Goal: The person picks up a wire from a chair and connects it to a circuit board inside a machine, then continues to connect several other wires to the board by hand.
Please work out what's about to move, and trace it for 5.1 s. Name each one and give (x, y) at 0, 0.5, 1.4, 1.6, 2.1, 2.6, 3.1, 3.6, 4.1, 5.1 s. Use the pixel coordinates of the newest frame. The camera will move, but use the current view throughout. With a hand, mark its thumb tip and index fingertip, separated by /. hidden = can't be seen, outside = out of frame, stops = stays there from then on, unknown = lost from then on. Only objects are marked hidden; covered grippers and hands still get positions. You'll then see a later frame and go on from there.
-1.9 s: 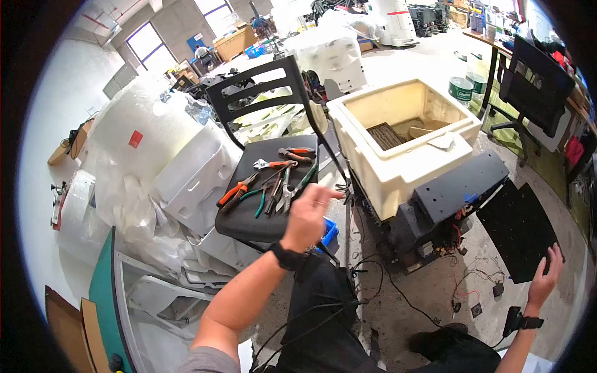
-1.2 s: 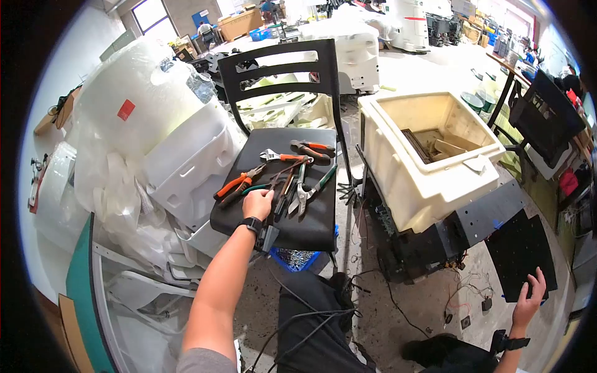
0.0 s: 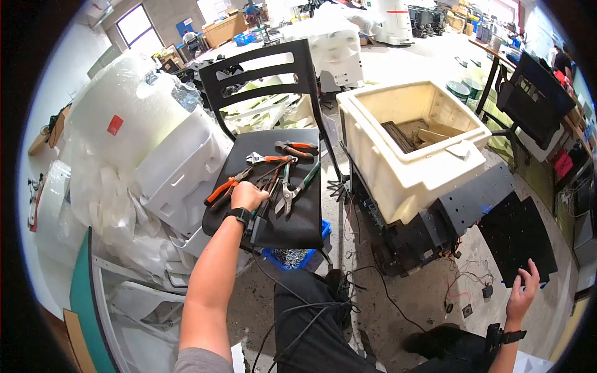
black hex key: hidden (405, 291) (475, 288) (466, 276) (459, 264) (450, 257) stops
left hand: (265, 195)/(258, 196) (392, 292)/(400, 288) (469, 288)/(466, 283) (465, 267)/(462, 268) (455, 254)/(454, 262) (446, 246)/(446, 253) stops
right hand: (521, 278)/(521, 273) (458, 309)/(457, 298) (482, 290)/(473, 293) (470, 276)/(462, 279) (462, 267)/(454, 271) (453, 259)/(445, 265) stops

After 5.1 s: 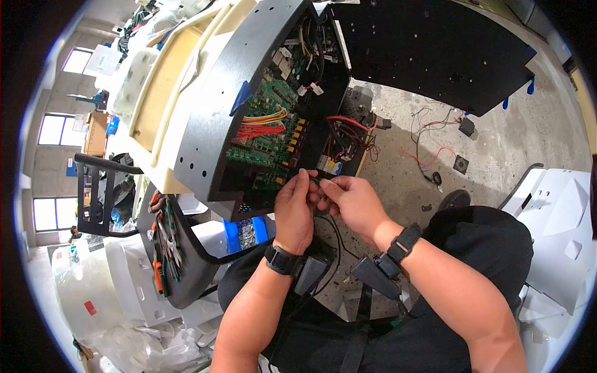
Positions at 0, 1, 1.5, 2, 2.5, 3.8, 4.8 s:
black hex key: (315, 181) (219, 282) (142, 272) hidden hidden (155, 261) hidden
left hand: (300, 171)/(316, 175) (207, 268)/(228, 260) (145, 270)/(151, 270) (160, 261)/(160, 261) (168, 262)/(165, 264) (163, 271)/(161, 270) (171, 257)/(170, 258)
right hand: (323, 181)/(318, 197) (333, 268)/(331, 265) (285, 303)/(291, 300) (278, 291)/(286, 290) (273, 297)/(280, 295) (277, 291)/(286, 289) (284, 293)/(291, 291)

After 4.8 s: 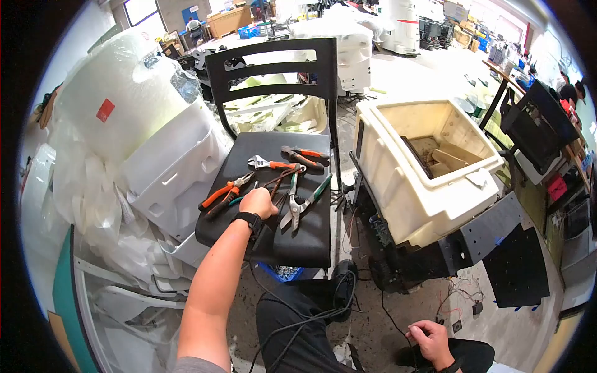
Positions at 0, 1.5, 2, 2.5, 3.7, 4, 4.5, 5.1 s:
left hand: (272, 207)/(265, 205) (457, 280)/(456, 281) (453, 269)/(451, 270) stops
right hand: (413, 328)/(410, 329) (459, 292)/(450, 295) (456, 282)/(448, 287) (455, 281)/(447, 287) (457, 279)/(449, 283) (453, 282)/(446, 284) (452, 286)/(454, 282) (451, 283)/(445, 284)

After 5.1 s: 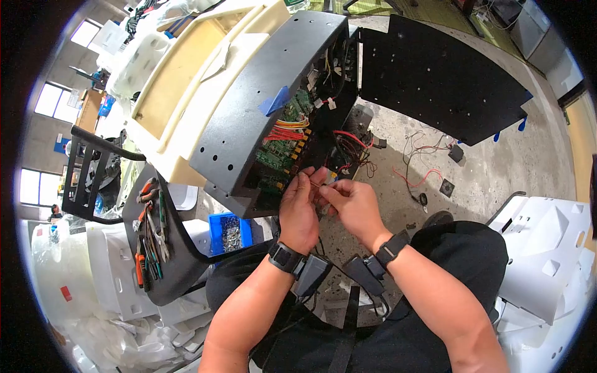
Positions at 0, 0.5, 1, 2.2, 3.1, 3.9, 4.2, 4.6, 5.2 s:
rusty brown hex key: (314, 185) (323, 187) (336, 174) (313, 202) (140, 262) hidden hidden hidden hidden
dark brown hex key: hidden hidden hidden hidden hidden hidden hidden (251, 292) (360, 207)
left hand: (300, 174)/(312, 170) (308, 174)/(320, 170) (292, 172)/(291, 160) (317, 208)/(318, 208) (145, 266)/(147, 265) (157, 251)/(155, 252) (144, 264)/(143, 266) (242, 298)/(231, 293) (356, 217)/(352, 215)
right hand: (322, 192)/(321, 196) (336, 193)/(336, 191) (357, 185)/(353, 196) (321, 207)/(320, 204) (219, 306)/(220, 301) (242, 304)/(245, 298) (234, 301)/(236, 295) (263, 300)/(261, 291) (360, 202)/(362, 207)

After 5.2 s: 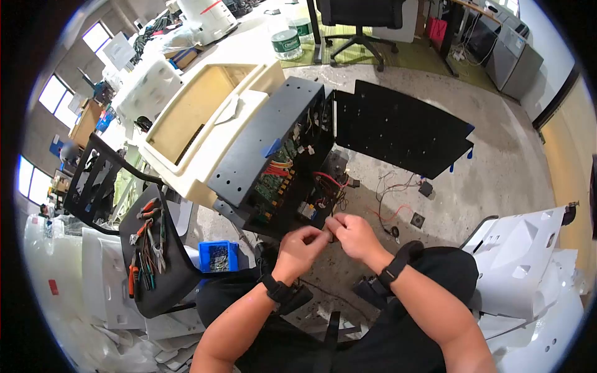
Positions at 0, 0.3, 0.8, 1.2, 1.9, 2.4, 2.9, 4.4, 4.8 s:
dark brown hex key: (329, 227) (305, 214) (295, 206) (294, 208) (293, 209) (297, 212) stops
left hand: (326, 234)/(324, 233) (301, 212)/(308, 216) (280, 200)/(287, 202) (281, 200)/(290, 203) (282, 202)/(290, 203) (280, 203)/(287, 202) (283, 203)/(289, 202) stops
right hand: (329, 221)/(331, 227) (308, 216)/(311, 221) (303, 208)/(301, 218) (299, 207)/(297, 217) (299, 209)/(296, 218) (298, 217)/(300, 212) (301, 212)/(302, 214) (300, 206)/(297, 220) (303, 208)/(305, 221)

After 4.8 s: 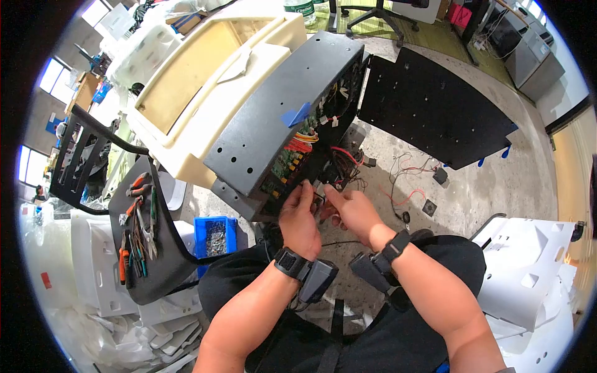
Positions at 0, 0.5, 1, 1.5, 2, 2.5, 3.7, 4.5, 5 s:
right hand: (324, 192)/(324, 207) (324, 189)/(319, 206) (323, 193)/(318, 207) (330, 192)/(330, 191) (323, 198)/(327, 191) (322, 189)/(320, 203) (324, 192)/(318, 205) (324, 190)/(322, 201) (326, 187)/(327, 187)

